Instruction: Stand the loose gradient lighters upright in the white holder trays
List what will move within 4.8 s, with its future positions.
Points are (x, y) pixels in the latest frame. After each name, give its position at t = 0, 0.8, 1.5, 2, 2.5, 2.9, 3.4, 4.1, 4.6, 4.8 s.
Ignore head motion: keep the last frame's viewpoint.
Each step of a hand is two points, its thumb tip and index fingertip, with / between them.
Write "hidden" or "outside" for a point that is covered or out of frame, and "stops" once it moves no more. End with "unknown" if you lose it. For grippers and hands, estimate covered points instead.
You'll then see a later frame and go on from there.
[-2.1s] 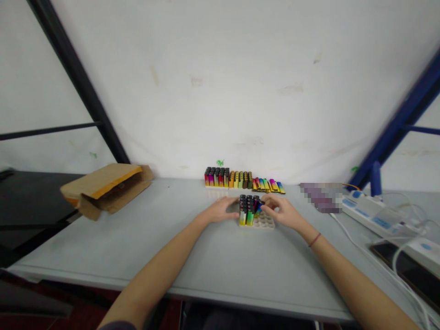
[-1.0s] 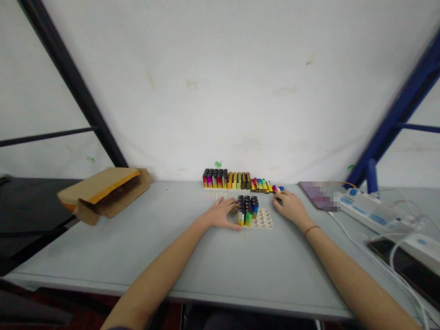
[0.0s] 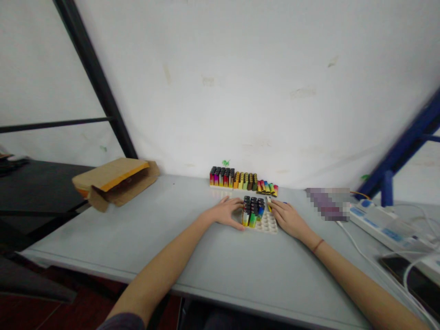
blue gradient lighter: hidden (286, 206) (293, 207) (286, 208) (293, 208) (290, 209) (292, 208) (292, 209) (276, 212) (265, 214)
right hand: (273, 211)/(267, 205) (286, 206)/(283, 200) (286, 202)/(285, 204) (276, 202)/(276, 203) (295, 195)/(290, 208) (290, 201)/(288, 212) (293, 198)/(289, 210) (292, 199)/(290, 212) (273, 204)/(272, 205) (267, 211)/(265, 206)

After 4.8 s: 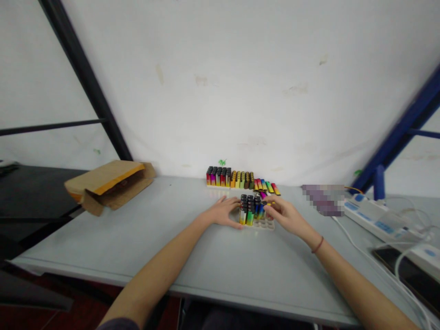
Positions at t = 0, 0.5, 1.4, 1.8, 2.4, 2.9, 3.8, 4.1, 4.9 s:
silver-gold gradient lighter: hidden hidden (277, 203) (284, 203) (280, 203) (283, 204) (285, 204) (283, 206) (268, 201)
right hand: (264, 208)/(261, 204) (262, 212)/(260, 209) (281, 207)/(278, 203) (279, 195)/(277, 198) (281, 189)/(275, 199) (286, 192)/(282, 205) (285, 197)/(284, 209) (282, 198)/(283, 210) (268, 200)/(266, 198)

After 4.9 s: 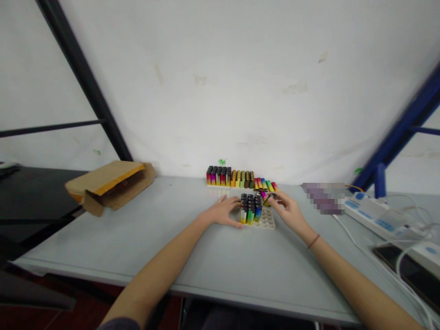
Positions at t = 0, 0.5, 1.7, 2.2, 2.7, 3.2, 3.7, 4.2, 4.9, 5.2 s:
silver-gold gradient lighter: (268, 200) (261, 215) (257, 218) stops
purple gradient lighter: (264, 195) (264, 195) (274, 202) (278, 200) (281, 201) (284, 202) (280, 203) stops
right hand: (268, 199)/(267, 197) (261, 214)/(261, 208) (273, 205)/(276, 208) (273, 198)/(272, 194) unknown

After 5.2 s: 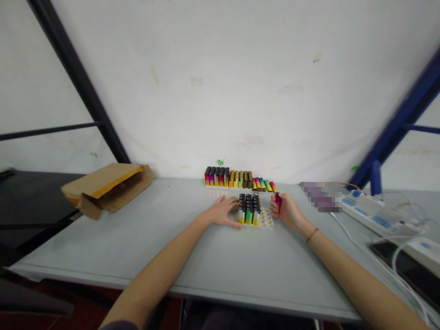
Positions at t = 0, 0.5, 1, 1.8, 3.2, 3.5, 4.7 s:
purple gradient lighter: (278, 204) (280, 202) (269, 200) (262, 203) stops
right hand: (277, 196)/(276, 201) (275, 194)/(276, 198) (266, 201)/(262, 196) (266, 199)/(258, 194) (272, 193)/(269, 193) (274, 194)/(275, 195) (276, 195)/(277, 202)

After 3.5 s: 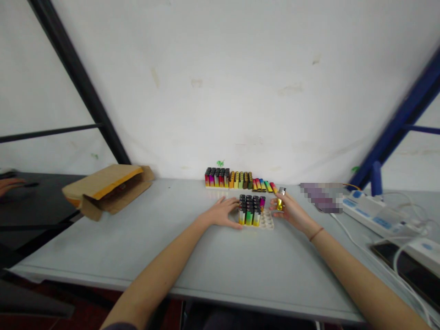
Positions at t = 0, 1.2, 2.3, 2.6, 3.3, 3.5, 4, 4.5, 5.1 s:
silver-gold gradient lighter: (280, 200) (279, 205) (277, 204) (279, 202) (266, 207) stops
right hand: (274, 194)/(276, 196) (277, 195)/(277, 202) (275, 196)/(274, 199) (275, 194)/(275, 197) (266, 204)/(266, 198) (265, 207)/(264, 201) (273, 195)/(271, 186) (260, 192)/(258, 185) (257, 194)/(256, 186)

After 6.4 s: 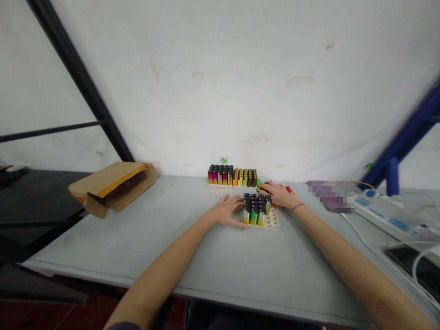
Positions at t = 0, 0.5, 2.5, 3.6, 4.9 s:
red gradient lighter: (289, 190) hidden (295, 201) hidden (269, 210)
right hand: (261, 192)/(257, 188) (272, 199)/(271, 190) (295, 190)/(293, 204) unknown

